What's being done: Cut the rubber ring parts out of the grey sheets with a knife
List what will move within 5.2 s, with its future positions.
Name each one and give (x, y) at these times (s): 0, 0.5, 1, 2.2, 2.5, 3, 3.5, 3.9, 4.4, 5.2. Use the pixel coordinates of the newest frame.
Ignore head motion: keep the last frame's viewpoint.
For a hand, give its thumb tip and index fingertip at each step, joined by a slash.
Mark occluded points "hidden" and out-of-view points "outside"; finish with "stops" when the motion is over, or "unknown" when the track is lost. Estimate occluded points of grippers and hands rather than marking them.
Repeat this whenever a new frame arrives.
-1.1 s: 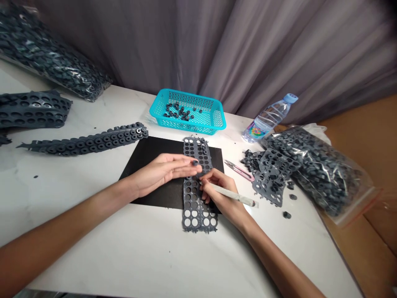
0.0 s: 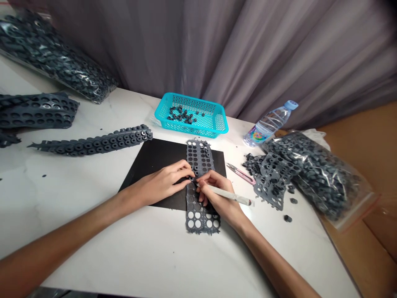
small dark rubber ring: (194, 180) (194, 180) (194, 180) (184, 164) (189, 169) (192, 169) (193, 169) (196, 166) hidden hidden
left hand: (190, 180)/(196, 180) (189, 181)/(195, 181) (189, 181)/(195, 181) (183, 162)/(188, 161) (186, 165)/(192, 166) (187, 167)/(192, 168) (188, 167)/(194, 167) (188, 166)/(195, 165) (197, 132)/(204, 122) (197, 175)/(204, 170)
right hand: (199, 182)/(200, 184) (199, 181)/(200, 184) (199, 182)/(199, 185) (200, 184)/(201, 187) (200, 184)/(200, 186) (200, 184)/(201, 187) (200, 185)/(201, 187) (201, 185)/(201, 188) (205, 180)/(205, 181) (205, 177)/(205, 178)

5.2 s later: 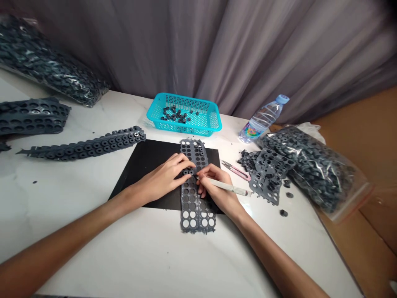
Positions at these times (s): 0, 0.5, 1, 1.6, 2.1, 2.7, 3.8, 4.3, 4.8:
small dark rubber ring: (191, 172) (191, 172) (191, 173) (190, 173) (186, 166) (180, 158) hidden hidden hidden
left hand: (191, 174)/(198, 169) (191, 175)/(194, 171) (191, 176)/(194, 171) (191, 176)/(195, 171) (173, 140)/(176, 144) (178, 154)/(185, 155) (190, 170)/(195, 169) stops

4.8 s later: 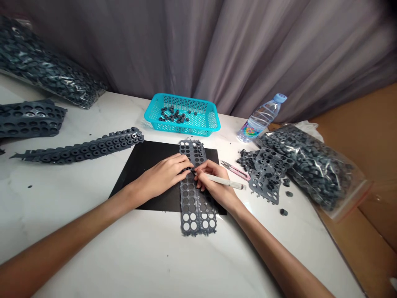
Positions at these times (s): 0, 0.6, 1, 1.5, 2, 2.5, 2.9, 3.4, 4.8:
white craft knife: (220, 180) (220, 182) (222, 181) (222, 181) (221, 180) (220, 183) (223, 180) (227, 180) (226, 202)
small dark rubber ring: hidden hidden hidden hidden hidden hidden (182, 154) (191, 169) hidden
left hand: (189, 170)/(194, 169) (188, 163)/(191, 167) (187, 156)/(187, 156) (189, 170)/(190, 169) (189, 170)/(191, 170) (190, 162)/(190, 166) (181, 154)/(184, 155) (189, 164)/(197, 165) (181, 193)/(178, 193)
right hand: (198, 173)/(198, 173) (197, 175)/(198, 175) (199, 173)/(199, 173) (198, 172)/(198, 172) (197, 172)/(198, 173) (198, 175)/(197, 175) (200, 167)/(200, 169) (203, 165)/(203, 168) (199, 181)/(197, 185)

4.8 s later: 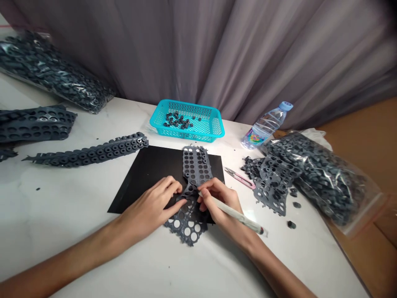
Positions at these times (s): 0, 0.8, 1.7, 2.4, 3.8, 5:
white craft knife: (231, 212) (242, 203) (224, 198) (225, 193) (221, 202) (228, 194)
grey perforated rubber sheet: (192, 194) (196, 202) (191, 200) (194, 195) (194, 196) (196, 198)
left hand: (184, 201)/(180, 200) (202, 213)/(186, 225) (187, 190)/(191, 187) (187, 184)/(192, 181) (183, 185)/(192, 187) (186, 181)/(193, 183)
right hand: (202, 189)/(200, 193) (209, 196)/(214, 202) (197, 187)/(197, 189) (197, 184)/(198, 186) (197, 189)/(197, 192) (203, 178)/(202, 180)

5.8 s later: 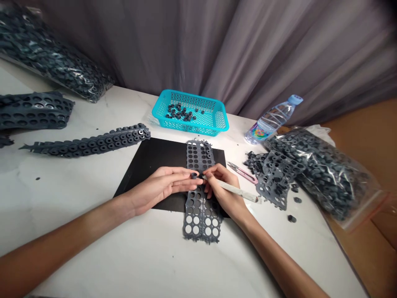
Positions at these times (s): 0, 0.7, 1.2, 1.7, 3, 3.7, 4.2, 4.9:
white craft knife: (231, 189) (229, 188) (226, 185) (225, 185) (229, 187) (226, 185) (226, 187) (223, 192)
left hand: (190, 173)/(199, 174) (193, 158)/(200, 159) (189, 171)/(196, 171) (190, 170)/(195, 170) (192, 172)/(196, 170) (192, 173)/(196, 172) (193, 173)/(196, 172) (183, 150)/(184, 155)
right hand: (206, 173)/(206, 175) (202, 176)/(202, 176) (200, 172)/(199, 176) (200, 172)/(199, 176) (203, 172)/(203, 176) (200, 174)/(200, 176) (200, 176)/(200, 177) (200, 179)/(200, 183)

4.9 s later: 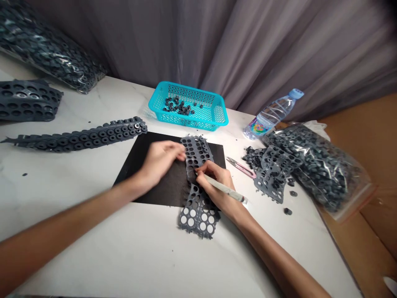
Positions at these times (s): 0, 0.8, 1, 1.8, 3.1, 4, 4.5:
white craft knife: (222, 187) (211, 201) (214, 203) (211, 193) (285, 164) (181, 172) (208, 174)
grey perforated rubber sheet: (198, 185) (197, 185) (199, 186) (211, 191) (282, 176) stops
long grey rubber strip with rings: (78, 139) (78, 139) (78, 139) (78, 139) (78, 139) (110, 140) (149, 157)
left hand: (182, 145)/(183, 151) (188, 159)/(197, 163) (190, 161)/(198, 164) (193, 165)/(201, 165) (186, 93)/(189, 90) (149, 137)/(150, 138) (180, 164)/(186, 158)
right hand: (199, 174)/(199, 178) (200, 191)/(201, 174) (206, 184)/(207, 185) (204, 175)/(200, 167) (288, 150)/(295, 144) (171, 159)/(174, 146) (194, 153)/(189, 140)

